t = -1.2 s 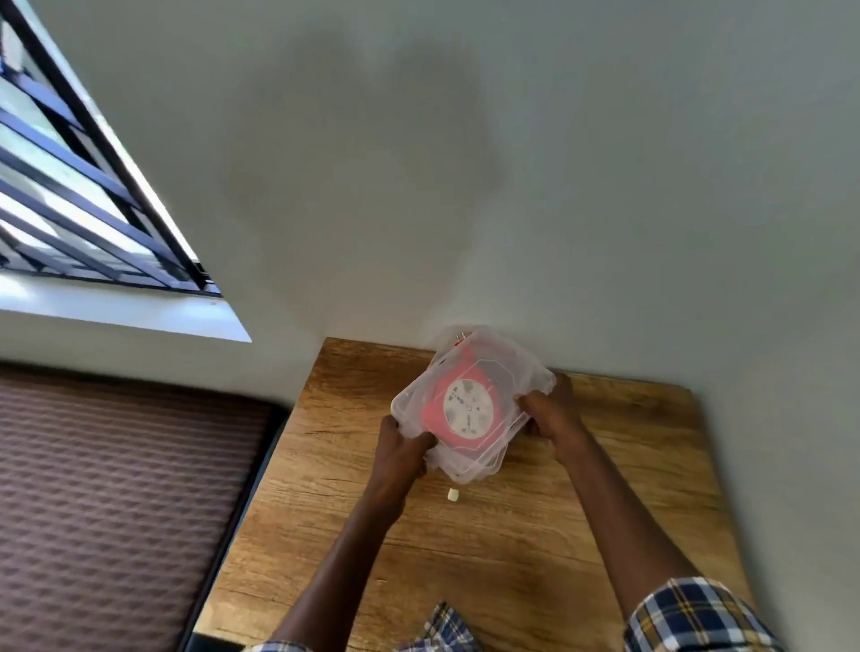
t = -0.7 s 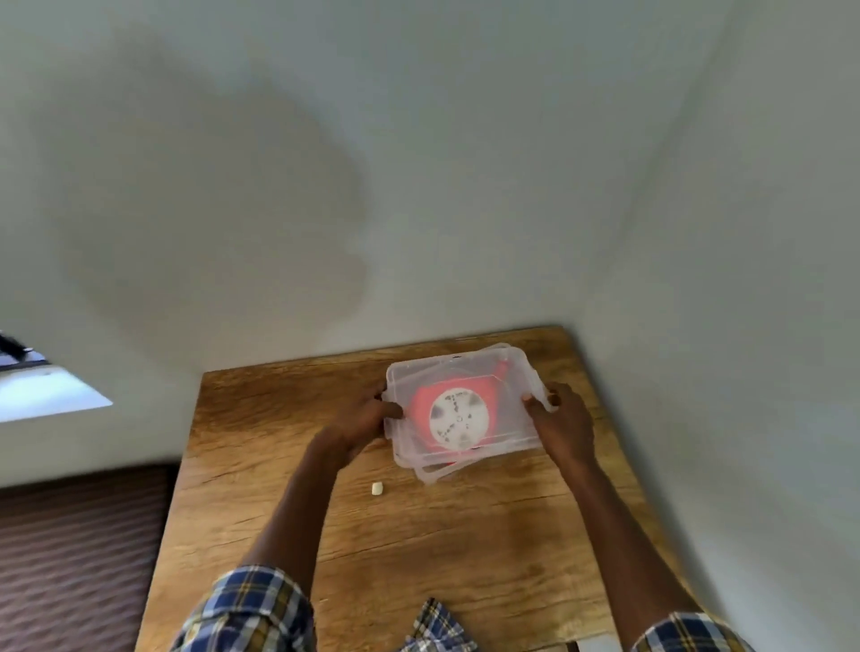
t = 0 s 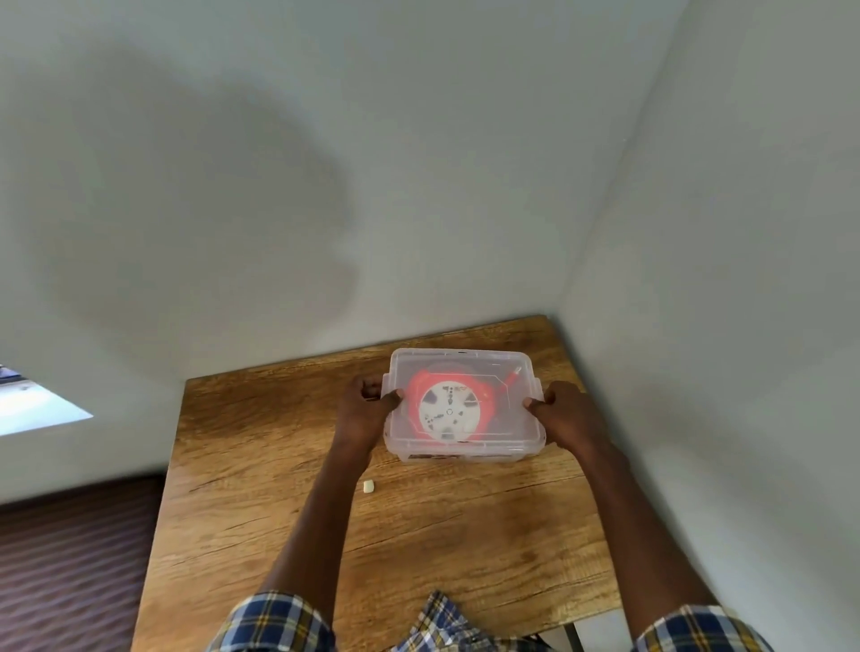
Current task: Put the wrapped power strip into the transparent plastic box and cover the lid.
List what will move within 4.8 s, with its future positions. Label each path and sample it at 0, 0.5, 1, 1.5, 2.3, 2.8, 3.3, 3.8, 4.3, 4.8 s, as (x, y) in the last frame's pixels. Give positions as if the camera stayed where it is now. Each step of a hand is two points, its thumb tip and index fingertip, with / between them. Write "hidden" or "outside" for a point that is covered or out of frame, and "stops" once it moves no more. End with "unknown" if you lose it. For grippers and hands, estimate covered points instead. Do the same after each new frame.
transparent plastic lid: (464, 401) (462, 403) (462, 400) (466, 399) (467, 406) (467, 409) (468, 410) (407, 385) (241, 410) (221, 405)
transparent plastic box with red latches: (464, 407) (463, 408) (461, 407) (465, 406) (467, 412) (467, 414) (467, 414) (407, 389) (241, 412) (223, 410)
round red and white power strip: (450, 410) (436, 408) (440, 419) (442, 420) (467, 414) (464, 417) (461, 416) (403, 393) (243, 419) (223, 419)
left hand: (402, 395)/(387, 384) (402, 398)/(392, 415) (395, 398)/(377, 404) (394, 396)/(386, 398) (505, 389)/(543, 366) (518, 379)/(551, 371) (517, 381)/(527, 351) (378, 358)/(369, 380) (179, 410)/(189, 442) (159, 411)/(170, 449)
right hand: (525, 400)/(542, 406) (429, 416)/(424, 363) (417, 439)/(382, 361) (413, 427)/(380, 374) (514, 415)/(530, 425) (518, 409)/(556, 404) (527, 406)/(563, 403) (441, 388)/(447, 394) (275, 391)/(282, 387) (250, 387)/(265, 391)

